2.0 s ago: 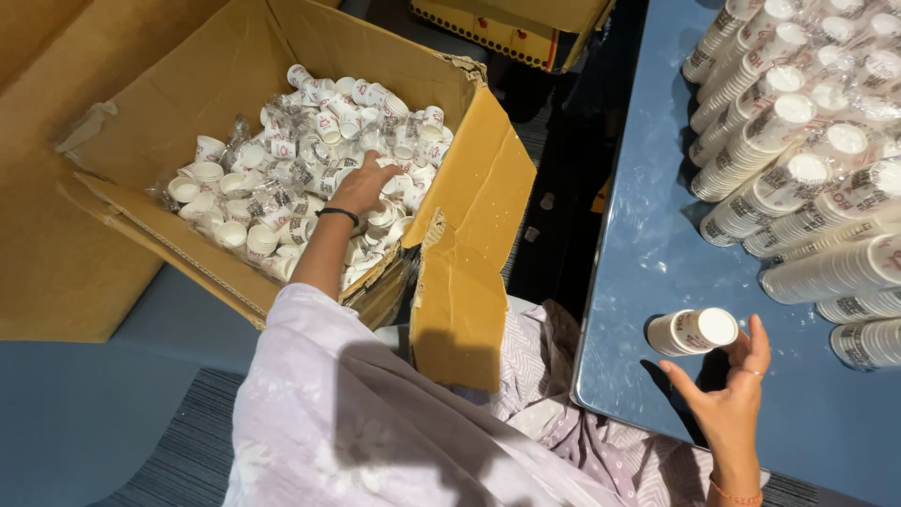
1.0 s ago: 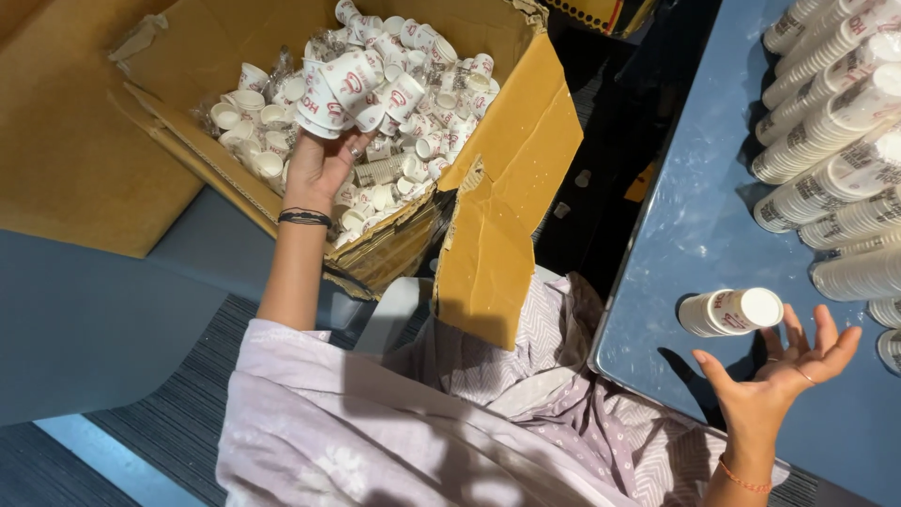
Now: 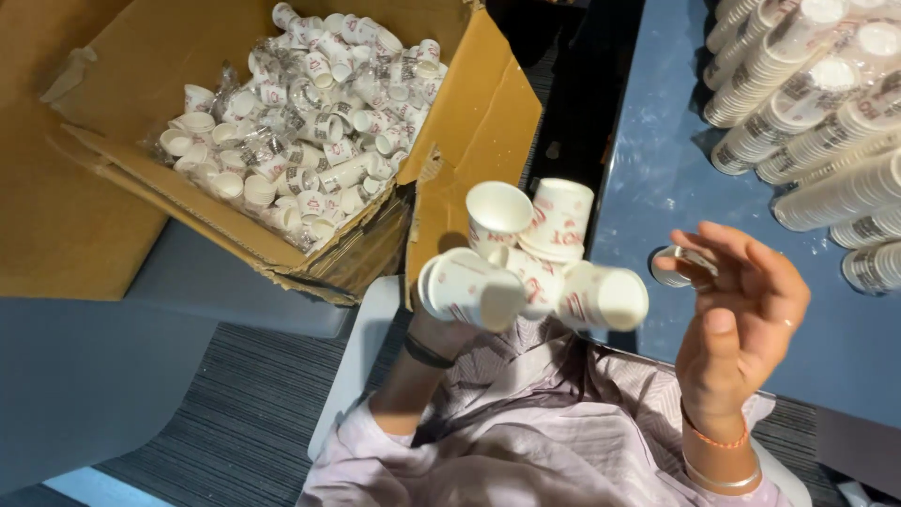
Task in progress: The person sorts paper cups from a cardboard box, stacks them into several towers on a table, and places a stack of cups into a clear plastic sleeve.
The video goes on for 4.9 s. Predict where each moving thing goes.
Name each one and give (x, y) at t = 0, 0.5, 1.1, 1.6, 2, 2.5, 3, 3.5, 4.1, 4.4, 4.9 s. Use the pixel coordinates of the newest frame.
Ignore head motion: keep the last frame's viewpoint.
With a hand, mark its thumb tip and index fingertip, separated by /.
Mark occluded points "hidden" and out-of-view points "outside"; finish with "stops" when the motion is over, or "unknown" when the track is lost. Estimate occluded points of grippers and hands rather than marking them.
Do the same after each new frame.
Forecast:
bunch of white paper cups with red print: (528, 268) (596, 336) (623, 333) (623, 330) (621, 329) (611, 322) (619, 306) (616, 309) (604, 314) (599, 315) (607, 323)
left hand: (456, 252)/(490, 244) (555, 324)/(585, 314) (581, 299)/(645, 294) (569, 309)/(625, 301) (586, 313)/(629, 305) (582, 303)/(621, 298) (589, 299)/(626, 279) (593, 314)/(621, 289) (576, 297)/(616, 288) (579, 291)/(625, 292) (584, 306)/(622, 301)
right hand: (722, 313)/(757, 250) (680, 303)/(709, 255) (753, 296)/(778, 288) (811, 334)/(769, 299) (694, 425)/(744, 349) (779, 377)/(829, 343) (780, 297)/(806, 283) (761, 245)/(805, 243) (672, 361)/(730, 342) (711, 351)/(756, 342) (744, 333)/(781, 308)

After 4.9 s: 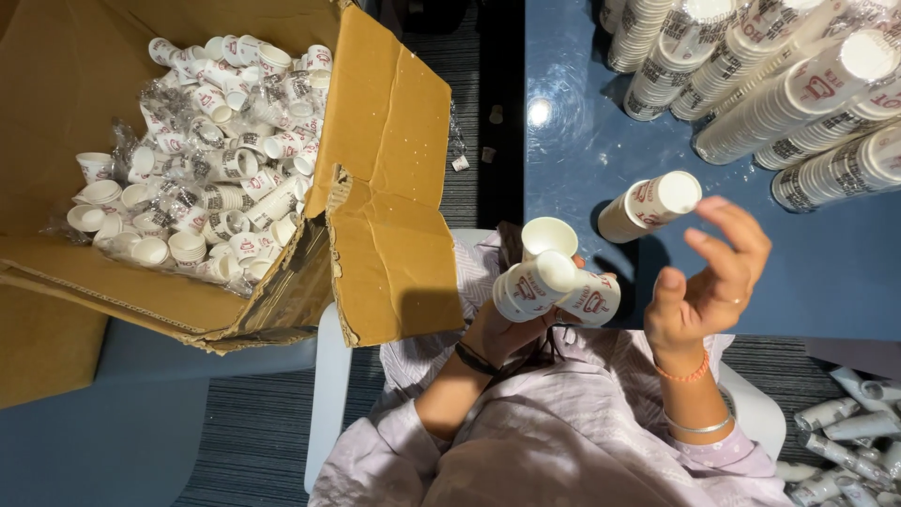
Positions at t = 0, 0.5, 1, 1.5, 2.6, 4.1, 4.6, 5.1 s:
stack of white paper cups: (646, 206) (646, 206) (646, 206) (646, 206) (646, 206) (672, 191) (671, 177) (661, 172)
bunch of white paper cups with red print: (552, 279) (553, 280) (562, 284) (574, 292) (585, 314) hidden hidden hidden
left hand: (525, 268)/(563, 253) (538, 268)/(562, 261) (526, 264)/(576, 252) (575, 294)/(581, 245) (586, 317)/(590, 270) (680, 232)/(689, 192) (672, 218)/(704, 199) (660, 212)/(690, 193)
right hand: (661, 266)/(691, 231) (595, 308)/(647, 259) (655, 236)/(696, 203) (618, 326)/(612, 272) (647, 293)/(727, 267) (652, 257)/(702, 237) (665, 223)/(685, 222) (648, 223)/(704, 192)

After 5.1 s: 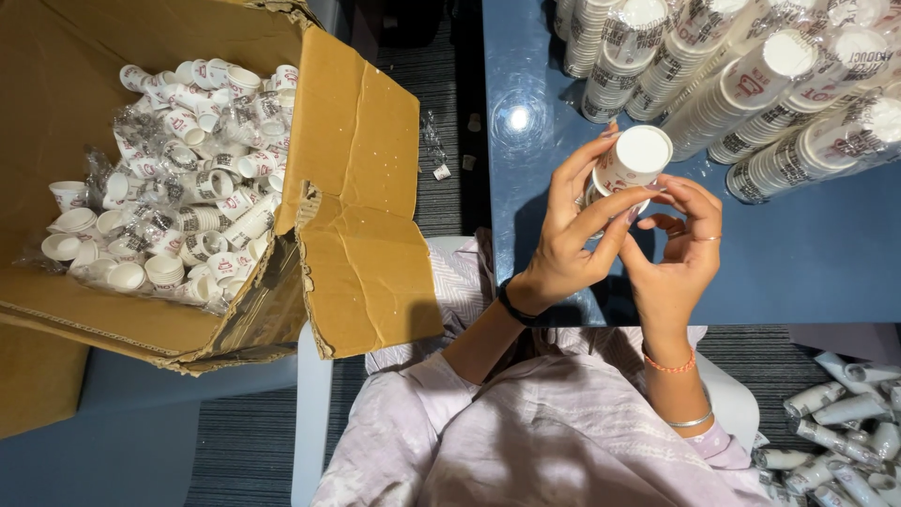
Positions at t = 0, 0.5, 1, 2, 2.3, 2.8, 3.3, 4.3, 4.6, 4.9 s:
stack of white paper cups: (626, 172) (614, 198) (581, 218) stops
left hand: (626, 211)/(651, 192) (610, 237)/(616, 214) (209, 216)/(167, 189) (330, 188)/(308, 150) (323, 191)/(304, 156) (292, 205)/(287, 187) (285, 169)/(282, 148) (598, 248)/(618, 159) (537, 184)/(499, 67) (260, 104)/(266, 94)
right hand: (618, 223)/(668, 190) (607, 231)/(672, 185) (600, 253)/(658, 203) (653, 234)/(671, 209) (640, 234)/(664, 195) (625, 248)/(675, 194) (627, 252)/(678, 201) (579, 263)/(599, 238) (584, 265)/(605, 232) (615, 256)/(625, 229)

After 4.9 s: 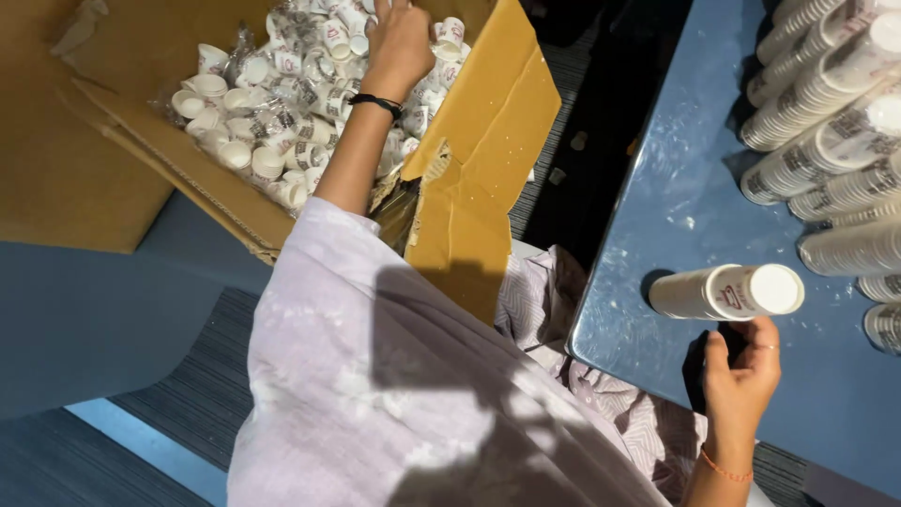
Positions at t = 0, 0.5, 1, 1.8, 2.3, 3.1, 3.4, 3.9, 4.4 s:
stack of white paper cups: (725, 293) (725, 293) (725, 293) (725, 293) (725, 293) (725, 293) (725, 293) (727, 302) (723, 255)
clear plastic sleeve with black print: hidden (420, 53) (427, 32) (658, 428) (723, 448) (799, 313) (760, 311) (740, 293) (726, 246)
left hand: (421, 49)/(430, 41) (415, 74)/(415, 79) (402, 17)/(416, 2) (647, 277)/(654, 276) (690, 288)/(716, 286) (690, 281)/(709, 264) (662, 292)/(681, 277) (695, 327)/(707, 261) (663, 321)/(678, 257)
right hand: (712, 334)/(736, 312) (719, 338)/(747, 314) (728, 329)/(768, 313) (675, 314)/(742, 237) (780, 319)/(783, 312) (762, 297)/(765, 283) (722, 317)/(723, 306) (702, 333)/(761, 296) (702, 308)/(737, 288)

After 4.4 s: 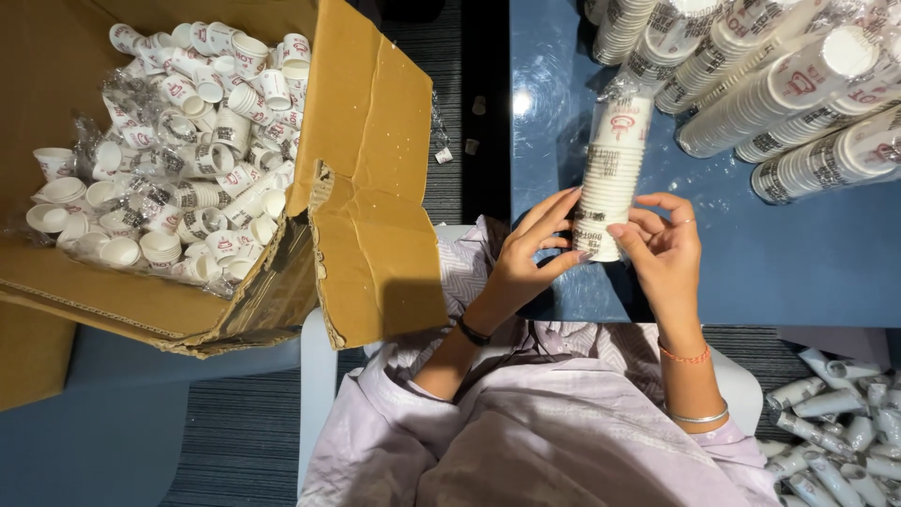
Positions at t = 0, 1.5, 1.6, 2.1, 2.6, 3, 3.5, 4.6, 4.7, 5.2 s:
stack of white paper cups: (611, 176) (579, 167) (589, 160) (583, 167) (569, 171) (581, 193) (578, 212) (655, 178) (661, 167) (675, 144)
clear plastic sleeve with black print: (614, 166) (578, 167) (589, 163) (581, 167) (568, 171) (580, 193) (578, 212) (656, 178) (661, 167) (675, 144)
left hand: (583, 256)/(575, 192) (576, 236)/(584, 232) (574, 225)/(572, 219) (563, 224)/(566, 210) (591, 236)/(571, 225) (569, 232)/(556, 222) (566, 238)/(556, 232) (570, 248)/(579, 178) (573, 247)/(580, 179) (587, 246)/(599, 205)
right hand: (614, 230)/(638, 200) (616, 251)/(620, 224) (614, 252)/(615, 227) (604, 238)/(616, 223) (605, 208)/(620, 209) (595, 231)/(615, 221) (587, 236)/(609, 232) (617, 189)/(685, 148) (636, 178)/(709, 142) (637, 182)/(645, 150)

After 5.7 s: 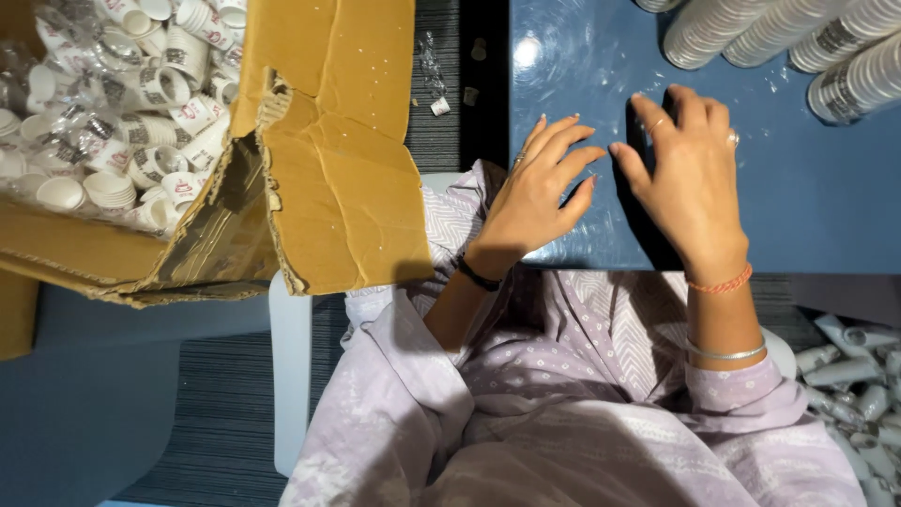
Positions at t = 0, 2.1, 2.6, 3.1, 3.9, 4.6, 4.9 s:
right hand: (621, 150)/(642, 100) (700, 165)/(715, 145) (662, 169)/(681, 143) (648, 167)/(676, 134) (680, 162)/(700, 127) stops

